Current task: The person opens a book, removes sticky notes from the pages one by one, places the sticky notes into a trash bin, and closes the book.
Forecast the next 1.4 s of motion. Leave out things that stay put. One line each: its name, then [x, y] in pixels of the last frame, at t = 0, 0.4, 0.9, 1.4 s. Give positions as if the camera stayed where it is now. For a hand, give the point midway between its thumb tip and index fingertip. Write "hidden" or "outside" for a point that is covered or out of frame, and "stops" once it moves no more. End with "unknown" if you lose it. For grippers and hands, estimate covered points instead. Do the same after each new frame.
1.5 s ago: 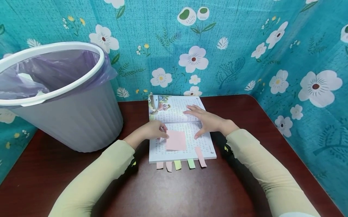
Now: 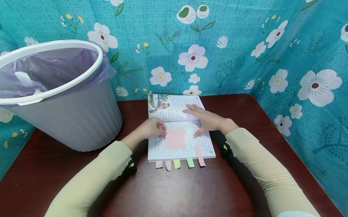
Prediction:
pink square sticky note: [175, 139] [175, 139] [169, 137] [162, 131]
left hand: [168, 134] [168, 133] [162, 131] [153, 126]

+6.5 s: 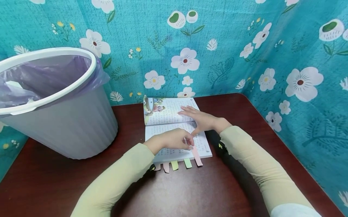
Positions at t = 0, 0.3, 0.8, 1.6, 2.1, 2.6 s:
pink sticky strip: [197, 156] [196, 156] [197, 156] [195, 153] [190, 146] [185, 145]
left hand: [194, 148] [197, 146] [197, 148] [192, 148] [189, 143] [178, 141]

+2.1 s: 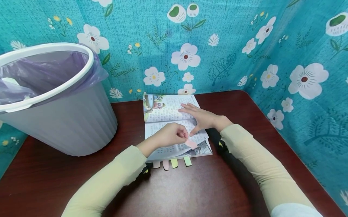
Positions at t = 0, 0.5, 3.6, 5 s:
left hand: [189, 140] [178, 138] unknown

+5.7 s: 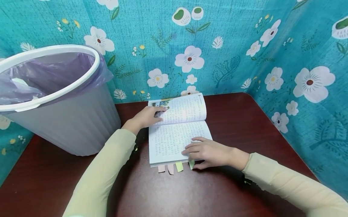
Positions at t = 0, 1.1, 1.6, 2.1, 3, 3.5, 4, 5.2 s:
green sticky strip: [192, 164] [192, 134] [188, 129] [189, 137] [191, 160] stops
left hand: [167, 115] [175, 126] [175, 138] [173, 137] [174, 121] [169, 110] [161, 102] [162, 138]
right hand: [195, 165] [194, 130] [194, 124] [198, 130] [198, 146] [189, 132] [184, 125] [183, 131]

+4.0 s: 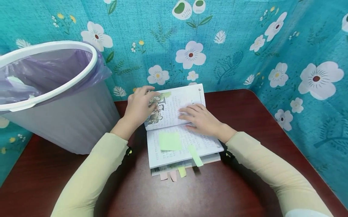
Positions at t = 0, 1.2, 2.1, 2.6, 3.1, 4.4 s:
left hand: [161, 100] [163, 136] [162, 139] [162, 139] [161, 139] [164, 139]

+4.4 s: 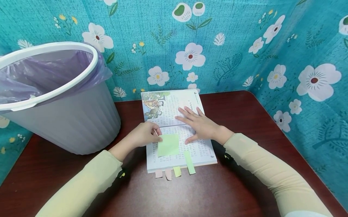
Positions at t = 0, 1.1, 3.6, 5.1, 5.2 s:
green square sticky note: [169, 145] [149, 138] hidden hidden hidden
left hand: [164, 140] [144, 132] unknown

